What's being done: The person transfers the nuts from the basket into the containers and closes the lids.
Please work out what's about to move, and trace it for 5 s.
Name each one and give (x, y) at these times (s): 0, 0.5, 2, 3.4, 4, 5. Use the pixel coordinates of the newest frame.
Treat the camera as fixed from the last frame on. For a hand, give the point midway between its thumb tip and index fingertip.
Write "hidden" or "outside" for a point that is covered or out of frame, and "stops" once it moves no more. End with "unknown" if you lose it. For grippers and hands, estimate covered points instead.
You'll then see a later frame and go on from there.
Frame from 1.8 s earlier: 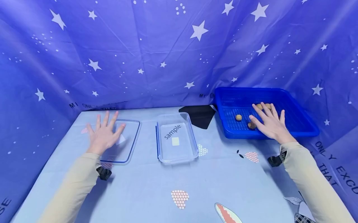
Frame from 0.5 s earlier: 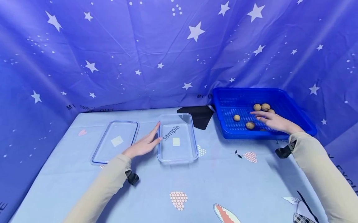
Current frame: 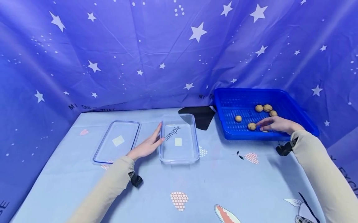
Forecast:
walnut: (265, 131) (261, 130) (243, 122) (213, 120) (195, 121) (173, 126)
right hand: (262, 128) (265, 133) (245, 121) (214, 119) (196, 121) (174, 124)

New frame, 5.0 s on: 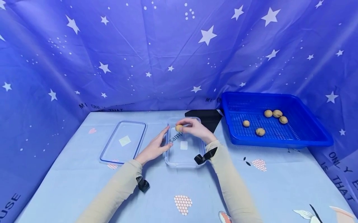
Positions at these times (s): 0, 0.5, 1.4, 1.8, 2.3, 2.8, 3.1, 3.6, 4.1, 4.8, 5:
walnut: (180, 128) (193, 158) stops
right hand: (180, 126) (177, 128) (187, 127) (199, 127) (219, 124) (233, 122) (241, 121) (251, 122) (257, 124) (260, 124) (260, 126)

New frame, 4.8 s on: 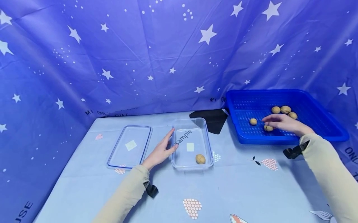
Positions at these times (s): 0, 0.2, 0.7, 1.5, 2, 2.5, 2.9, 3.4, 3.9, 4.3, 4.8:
walnut: (268, 128) (269, 127) (265, 128) (262, 119) (256, 119) (244, 123) (233, 127) (220, 132) (210, 139) (203, 147) (193, 146)
right hand: (268, 122) (268, 124) (266, 128) (265, 118) (258, 116) (245, 122) (234, 126) (221, 132) (211, 140) (204, 147) (193, 147)

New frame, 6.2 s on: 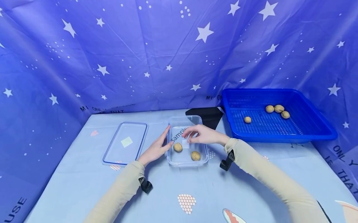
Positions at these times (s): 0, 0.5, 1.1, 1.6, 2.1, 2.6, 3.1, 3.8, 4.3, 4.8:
right hand: (188, 140) (200, 136) (217, 130) (234, 123) (252, 121) (264, 124) (273, 123) (285, 123) (280, 131) (280, 134)

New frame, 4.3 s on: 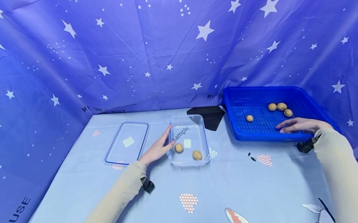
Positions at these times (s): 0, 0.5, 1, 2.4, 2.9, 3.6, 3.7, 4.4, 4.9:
walnut: hidden (279, 132) (279, 128) (259, 122) (248, 122) (237, 121) (235, 121) (220, 126) (209, 132)
right hand: (283, 130) (283, 132) (284, 126) (263, 119) (251, 120) (239, 119) (237, 119) (223, 124) (211, 130)

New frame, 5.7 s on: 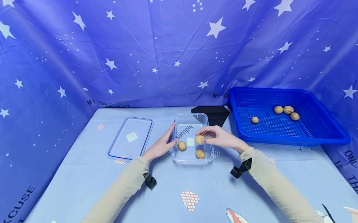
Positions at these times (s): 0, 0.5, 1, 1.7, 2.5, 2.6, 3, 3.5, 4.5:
walnut: (200, 140) (191, 147) stops
right hand: (202, 139) (200, 140) (204, 140) (220, 128) (243, 109) (245, 107) (247, 105) (251, 103) (256, 106)

